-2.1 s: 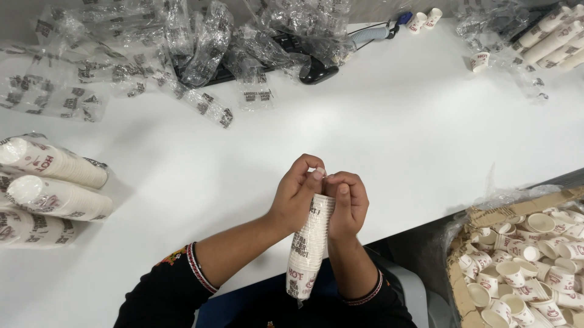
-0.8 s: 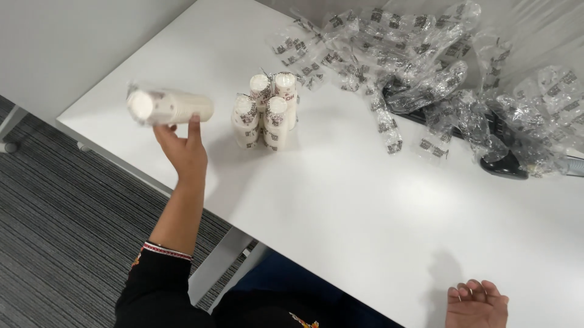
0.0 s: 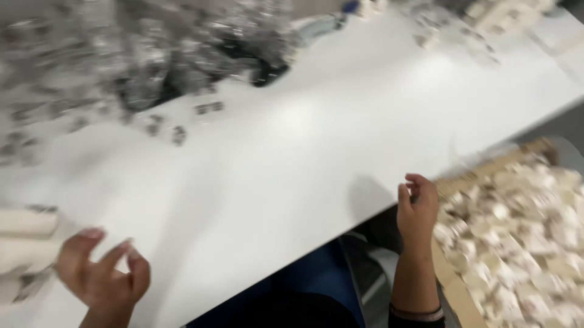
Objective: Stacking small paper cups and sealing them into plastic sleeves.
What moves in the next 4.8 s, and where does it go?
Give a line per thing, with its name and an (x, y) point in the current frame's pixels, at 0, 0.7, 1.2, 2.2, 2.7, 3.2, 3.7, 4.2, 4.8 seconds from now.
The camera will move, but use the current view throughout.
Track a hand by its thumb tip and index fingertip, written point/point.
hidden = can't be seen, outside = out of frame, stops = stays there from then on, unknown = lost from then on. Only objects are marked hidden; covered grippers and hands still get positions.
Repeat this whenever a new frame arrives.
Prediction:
unwrapped stack of paper cups: hidden (475, 243) (288, 193) (286, 186) (297, 197) (299, 192) (300, 195) (301, 194) hidden
small white paper cup: hidden hidden hidden (476, 205) (320, 181) (302, 187) hidden hidden hidden
left hand: (124, 249)/(118, 243) (302, 207)/(309, 202) (291, 190)/(296, 166) (293, 195)/(288, 159) (305, 211)/(296, 164) (304, 209)/(301, 179) (303, 212)/(299, 169) (304, 212)/(300, 169) (297, 210)/(294, 164)
right hand: (401, 185)/(409, 177) (457, 247)/(466, 241) (293, 202)/(295, 184) (490, 219)/(500, 197) (317, 191)/(327, 169) (300, 201)/(311, 183) (412, 188)/(429, 173) (479, 205)/(490, 211) (293, 203)/(295, 174)

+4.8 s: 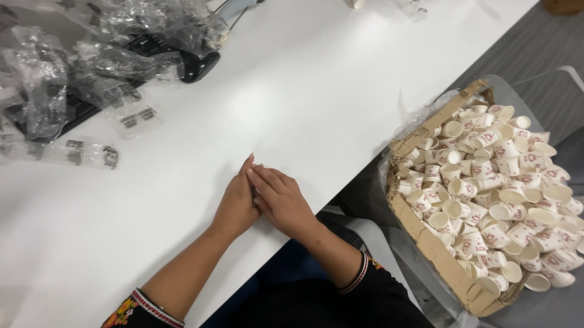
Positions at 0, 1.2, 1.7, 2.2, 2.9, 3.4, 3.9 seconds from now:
small white paper cup: hidden hidden hidden hidden (416, 143) (274, 180) hidden
left hand: (266, 200)/(250, 155) (276, 202)/(269, 171) (278, 201)/(266, 169) (282, 200)/(269, 168) (280, 200)/(271, 174) (273, 201)/(269, 176) (275, 202)/(268, 179)
right hand: (260, 196)/(253, 165) (279, 177)/(284, 158) (406, 136)/(419, 124) (437, 157)/(450, 155) (402, 144)/(421, 132) (275, 188)/(269, 170) (350, 154)/(361, 129)

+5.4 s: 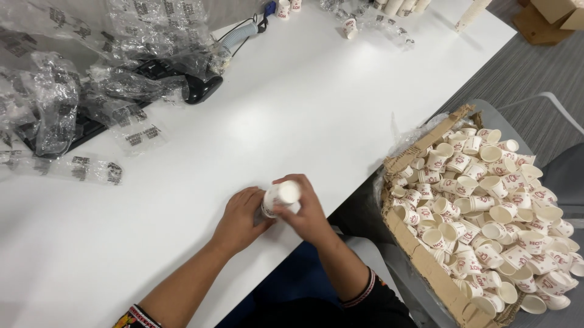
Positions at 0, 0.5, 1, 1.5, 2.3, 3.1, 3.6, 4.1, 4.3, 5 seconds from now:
unwrapped stack of paper cups: (272, 205) (270, 204) (270, 203) (271, 204) (271, 205) (268, 205) (261, 209) (258, 210) (263, 207) (255, 202)
small white paper cup: hidden hidden (412, 193) (357, 184) (273, 199) hidden hidden hidden hidden hidden
small white paper cup: hidden hidden hidden hidden hidden (419, 179) (282, 210) (271, 201) (265, 201) hidden
right hand: (271, 209)/(276, 185) (388, 160)/(403, 147) (403, 198)/(417, 192) (360, 171)/(352, 168) (253, 224)/(249, 221) (408, 177)/(427, 171) (272, 228)/(281, 192) (258, 216)/(270, 192) (258, 219)/(269, 190) outside

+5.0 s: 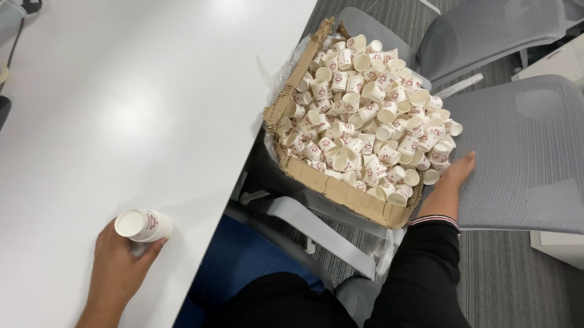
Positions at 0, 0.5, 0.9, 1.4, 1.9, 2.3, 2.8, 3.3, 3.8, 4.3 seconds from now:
unwrapped stack of paper cups: (144, 225) (141, 225) (137, 226) (145, 225) (141, 225) (142, 227) (144, 226) (145, 223) (148, 224) (158, 223)
handful of paper cups: (440, 168) (419, 148) (339, 119) hidden hidden hidden hidden hidden hidden hidden
few small paper cups: hidden hidden hidden hidden hidden hidden hidden hidden (363, 115) (205, 149)
right hand: (474, 152)/(471, 151) (407, 145)/(419, 143) (343, 134)/(350, 117) (427, 163)/(430, 152) (383, 137)/(390, 119) (431, 146)/(456, 150) (429, 146)/(449, 144) (404, 139)/(425, 133) (339, 136)/(367, 104) (202, 155)/(209, 122)

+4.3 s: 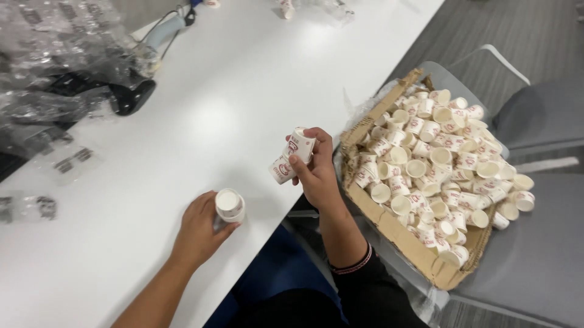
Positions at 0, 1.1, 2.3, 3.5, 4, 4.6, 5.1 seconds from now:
unwrapped stack of paper cups: (230, 206) (227, 217) (226, 201) (232, 206) (236, 204) (240, 204) (234, 212)
few small paper cups: (294, 155) (213, 223) hidden hidden hidden hidden hidden
small white paper cup: hidden hidden hidden hidden (366, 170) (279, 178) (237, 206)
left hand: (238, 224)/(221, 197) (223, 232)/(204, 209) (244, 212)/(226, 189) (252, 224)/(232, 195) (251, 224)/(231, 185) (253, 224)/(235, 194) (245, 229)/(240, 207)
right hand: (290, 158)/(304, 133) (211, 232)/(223, 201) (328, 165)/(333, 144) (339, 157)/(354, 145) (365, 171)/(374, 165) (291, 166)/(272, 155) (226, 209)/(235, 206)

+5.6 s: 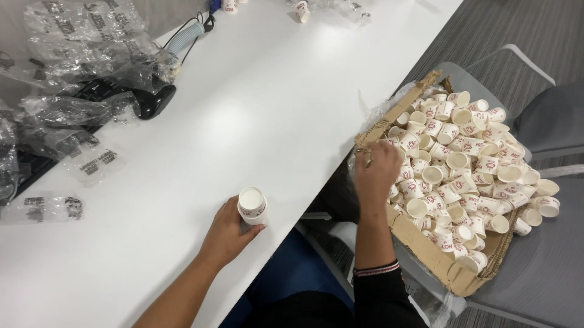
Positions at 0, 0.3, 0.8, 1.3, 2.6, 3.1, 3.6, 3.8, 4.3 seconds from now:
unwrapped stack of paper cups: (253, 207) (254, 207) (255, 206) (254, 208) (236, 190) (192, 176) (187, 152) (182, 161) (182, 199)
small white paper cup: hidden (376, 167) (373, 164) (359, 155) hidden hidden hidden hidden hidden
left hand: (265, 226)/(251, 199) (265, 226)/(252, 199) (265, 224)/(252, 199) (267, 228)/(247, 186) (246, 211)/(219, 183) (252, 203)/(209, 194) (207, 163)/(174, 139) (205, 182)/(159, 158) (204, 213)/(160, 187)
right hand: (361, 155)/(369, 144) (373, 173)/(383, 164) (368, 171)/(381, 157) (354, 159)/(373, 146) (358, 176)/(375, 165) (474, 200)/(495, 202) (367, 168)/(372, 152) (248, 174)/(246, 152) (183, 205)/(179, 177)

